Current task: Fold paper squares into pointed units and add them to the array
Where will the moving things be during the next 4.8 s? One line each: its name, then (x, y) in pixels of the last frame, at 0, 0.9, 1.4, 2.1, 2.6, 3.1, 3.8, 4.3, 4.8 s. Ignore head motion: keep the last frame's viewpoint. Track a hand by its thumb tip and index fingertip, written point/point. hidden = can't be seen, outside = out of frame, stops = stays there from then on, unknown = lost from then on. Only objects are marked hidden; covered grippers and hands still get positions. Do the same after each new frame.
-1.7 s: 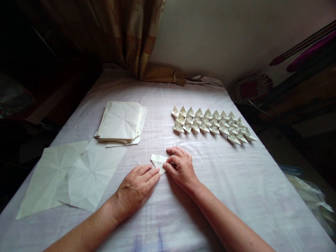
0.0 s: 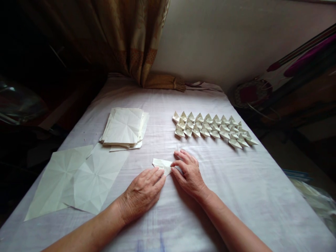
small folded white paper unit: (163, 167) (162, 166) (164, 165) (165, 167) (165, 167) (165, 166) (164, 174) stops
left hand: (159, 188)/(167, 178) (159, 186)/(167, 176) (159, 188)/(168, 177) (159, 186)/(167, 179) (163, 183)/(167, 179) (161, 174)/(163, 178) (158, 166)/(160, 168) (154, 176)/(161, 168) (163, 182)/(161, 168)
right hand: (174, 167)/(172, 167) (169, 167)/(170, 170) (173, 168)/(172, 161) (174, 179)/(167, 175) (176, 177)/(170, 172) (173, 176)/(167, 171) (169, 190)/(165, 182) (174, 171)/(170, 168) (175, 181)/(168, 174)

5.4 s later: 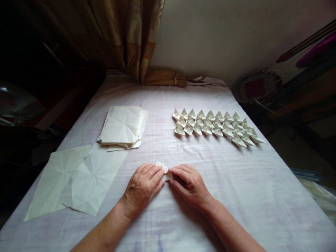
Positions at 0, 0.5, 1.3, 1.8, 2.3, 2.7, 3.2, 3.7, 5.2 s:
left hand: (162, 180)/(165, 171) (163, 180)/(166, 171) (163, 181)/(165, 172) (153, 179)/(156, 177) (151, 172)/(151, 175) (150, 172)/(149, 174) (150, 174)/(153, 173) (146, 174)/(151, 175) (165, 168)/(163, 155)
right hand: (172, 179)/(168, 173) (177, 176)/(169, 169) (172, 175)/(167, 174) (170, 172)/(170, 175) (169, 167)/(171, 172) (170, 167)/(172, 171) (160, 170)/(165, 168) (173, 166)/(173, 167) (174, 169)/(170, 170)

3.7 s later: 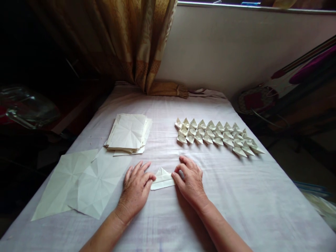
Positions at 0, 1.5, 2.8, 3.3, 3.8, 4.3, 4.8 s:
small folded white paper unit: (163, 179) (171, 175) (164, 176) stops
left hand: (149, 179)/(153, 180) (167, 174)/(166, 161) (155, 183)/(154, 186) (155, 179)/(154, 182) (155, 180)/(154, 182) (155, 181)/(158, 178) (155, 181)/(158, 180)
right hand: (174, 172)/(175, 174) (176, 175)/(172, 175) (173, 179)/(171, 182) (172, 173)/(176, 179) (172, 172)/(177, 178) (172, 172)/(172, 174) (171, 173)/(174, 172)

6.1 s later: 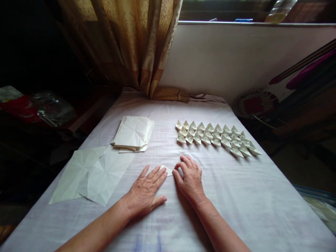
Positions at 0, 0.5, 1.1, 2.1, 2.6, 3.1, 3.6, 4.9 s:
small folded white paper unit: (166, 171) (166, 172) (169, 166) (169, 155) (165, 160) (158, 161) (166, 168) (168, 168)
left hand: (164, 199)/(169, 175) (162, 178)/(163, 169) (161, 165)/(164, 167) (162, 157)/(161, 149) (161, 161)/(161, 155) (150, 166)/(158, 163) (165, 176)/(165, 178) (164, 175)/(168, 173)
right hand: (175, 170)/(175, 170) (175, 171)/(174, 170) (175, 171)/(173, 163) (177, 160)/(178, 159) (167, 160)/(166, 159) (163, 161)/(161, 164) (172, 173)/(171, 177) (175, 177)/(172, 177)

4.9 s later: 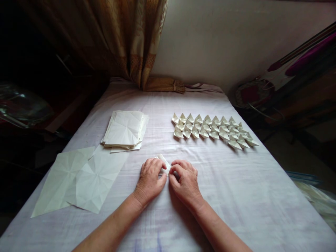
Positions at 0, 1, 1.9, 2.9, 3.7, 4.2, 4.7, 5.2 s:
left hand: (162, 173)/(165, 172) (158, 163)/(160, 161) (151, 162)/(156, 158) (154, 175)/(155, 176) (153, 172)/(153, 170) (154, 173)/(155, 172) (158, 176)/(163, 174) (160, 173)/(160, 177)
right hand: (173, 175)/(170, 175) (171, 182)/(168, 178) (163, 178)/(163, 173) (169, 178)/(165, 175) (172, 177)/(169, 174) (174, 176)/(169, 173) (175, 176)/(170, 174) (172, 177)/(168, 165)

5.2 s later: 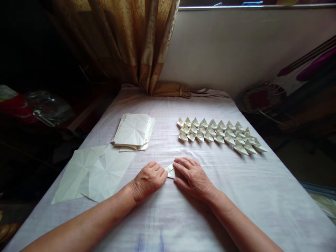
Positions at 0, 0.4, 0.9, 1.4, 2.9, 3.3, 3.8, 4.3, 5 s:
small folded white paper unit: (171, 171) (167, 168) (168, 158) (167, 159) (169, 159) (168, 162) (168, 164) (168, 163) (166, 166)
left hand: (164, 172)/(164, 177) (158, 170)/(160, 171) (158, 160)/(157, 161) (160, 157)/(158, 162) (157, 164)/(161, 162) (157, 164)/(161, 162) (158, 165)/(159, 166) (159, 165)/(161, 166) (157, 161)/(156, 159)
right hand: (176, 178)/(173, 166) (176, 166)/(173, 167) (174, 159)/(175, 164) (175, 159)/(175, 165) (176, 159)/(176, 155) (178, 160)/(175, 160) (177, 159)/(178, 160) (178, 160)/(174, 157) (175, 163)/(174, 159)

